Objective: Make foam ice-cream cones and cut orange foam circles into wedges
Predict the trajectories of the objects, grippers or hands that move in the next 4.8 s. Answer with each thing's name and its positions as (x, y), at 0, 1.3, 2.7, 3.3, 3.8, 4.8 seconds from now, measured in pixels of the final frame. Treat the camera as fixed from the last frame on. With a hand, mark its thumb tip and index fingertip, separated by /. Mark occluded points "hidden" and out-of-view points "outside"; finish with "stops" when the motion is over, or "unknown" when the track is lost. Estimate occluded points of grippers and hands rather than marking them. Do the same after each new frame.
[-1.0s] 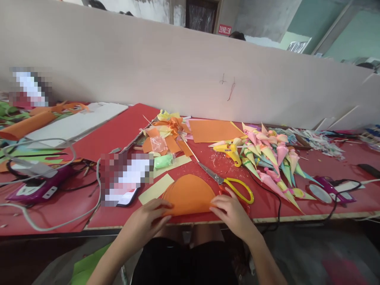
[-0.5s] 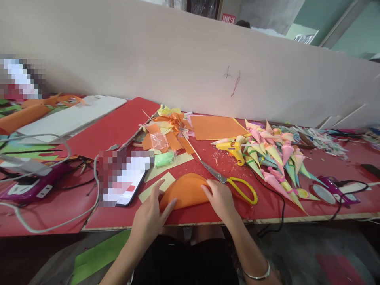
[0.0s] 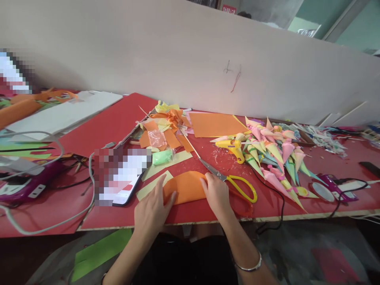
orange foam circle stack, split into wedges: (186, 187) (185, 185) (188, 185) (190, 189) (195, 212) (188, 216)
left hand: (171, 190)/(163, 177) (157, 208)/(187, 203) (133, 219)/(161, 207) (158, 222)/(166, 214) (166, 232)/(165, 235) (154, 210)/(160, 219)
right hand: (203, 178)/(205, 182) (204, 176)/(206, 176) (207, 203)/(204, 194) (219, 205)/(216, 193) (183, 232)/(172, 236) (231, 186)/(227, 193)

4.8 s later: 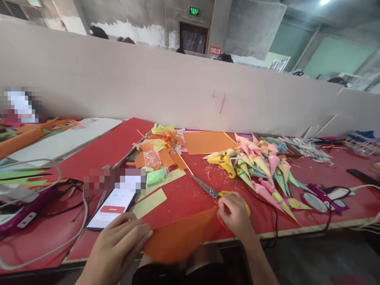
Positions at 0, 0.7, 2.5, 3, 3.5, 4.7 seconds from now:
orange foam circle stack, split into wedges: (180, 237) (187, 244) hidden hidden (162, 222) (213, 190)
yellow and red handled scissors: (216, 196) (216, 196) (209, 198) (196, 168) (187, 148) (187, 148)
left hand: (145, 229)/(151, 239) (166, 220)/(174, 220) unknown
right hand: (223, 202)/(220, 210) (180, 219)/(185, 225) (213, 215)/(211, 195) unknown

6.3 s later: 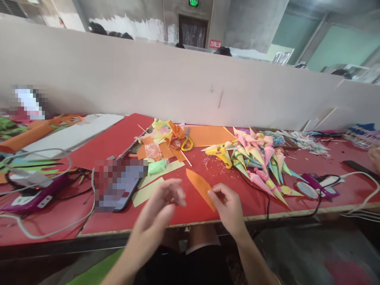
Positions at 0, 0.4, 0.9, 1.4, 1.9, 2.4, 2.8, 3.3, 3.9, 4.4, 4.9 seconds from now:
orange foam circle stack, split into wedges: (202, 188) (192, 190) (196, 195) (201, 199) (200, 201) (200, 202) (200, 202) (202, 201) (205, 201) (209, 202) (222, 202)
right hand: (207, 192)/(208, 200) (189, 209)/(190, 200) (203, 196)/(204, 196) (213, 175)/(215, 181) (218, 185)/(216, 180) (220, 190)/(215, 186) (221, 191)/(216, 187) (223, 193)/(216, 190) (223, 197)/(219, 192) (225, 202)/(221, 196) (234, 207)/(226, 206)

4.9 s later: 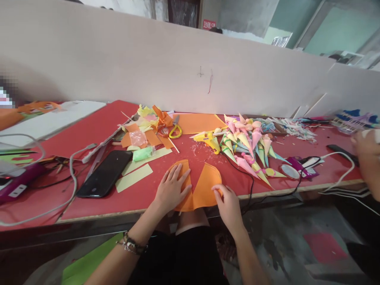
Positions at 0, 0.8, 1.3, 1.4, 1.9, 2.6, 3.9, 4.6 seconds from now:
orange foam circle stack, split into wedges: (206, 187) (218, 170) (201, 174) (198, 171) (181, 171) (180, 168) (178, 173) (181, 176)
left hand: (189, 184)/(189, 170) (193, 179)/(193, 168) (189, 176)/(187, 186) (184, 171)/(181, 184) (183, 165)/(178, 175) (181, 166)/(179, 175) (181, 169)/(181, 176) (182, 170)/(182, 173)
right hand: (217, 191)/(210, 191) (226, 177)/(225, 172) (214, 171)/(218, 160) (211, 172)/(209, 163) (184, 178)/(188, 159) (181, 171)/(180, 169) (179, 177)/(179, 173) (190, 162)/(189, 171)

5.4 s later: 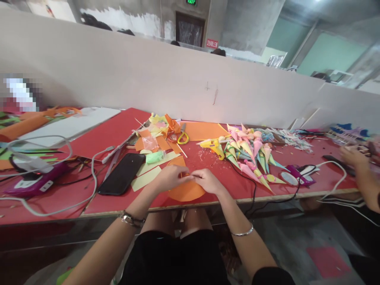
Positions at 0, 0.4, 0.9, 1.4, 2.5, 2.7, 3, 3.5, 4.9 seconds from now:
orange foam circle stack, split into wedges: (187, 188) (189, 192) (186, 183) (188, 187) (187, 176) (195, 182) (195, 183) (195, 183) (206, 186)
left hand: (192, 176)/(186, 180) (193, 175)/(180, 184) (181, 168)/(169, 179) (185, 170)/(182, 176) (197, 186)/(175, 193) (193, 183)/(177, 194) (181, 176)/(169, 189) (180, 184)/(186, 179) (189, 185)/(191, 175)
right hand: (190, 176)/(191, 184) (192, 177)/(194, 184) (209, 169)/(206, 172) (194, 172)/(194, 178) (198, 183)/(197, 168) (193, 188)/(193, 169) (205, 172)/(203, 174) (207, 173)/(207, 167) (224, 182)/(223, 174)

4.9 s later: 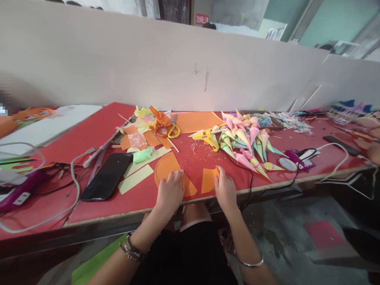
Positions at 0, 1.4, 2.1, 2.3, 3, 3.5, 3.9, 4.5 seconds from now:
orange foam circle stack, split into wedges: (199, 183) (175, 173) (168, 169) (152, 163) (149, 147) stops
orange foam half-circle stack: (166, 168) (166, 168) (166, 168) (166, 188) (181, 157) (163, 151) (159, 154) (167, 160)
left hand: (182, 183)/(184, 172) (161, 177)/(163, 167) (160, 172)/(159, 180) (150, 170)/(151, 170) (166, 158)/(163, 145) (165, 155)/(166, 163) (160, 151)/(168, 158) (175, 160)/(172, 166)
right hand: (219, 177)/(218, 168) (185, 172)/(187, 176) (183, 177)/(185, 162) (175, 213)/(170, 187) (198, 151)/(196, 151) (183, 158)/(173, 149) (164, 167)/(165, 151) (174, 155)/(178, 159)

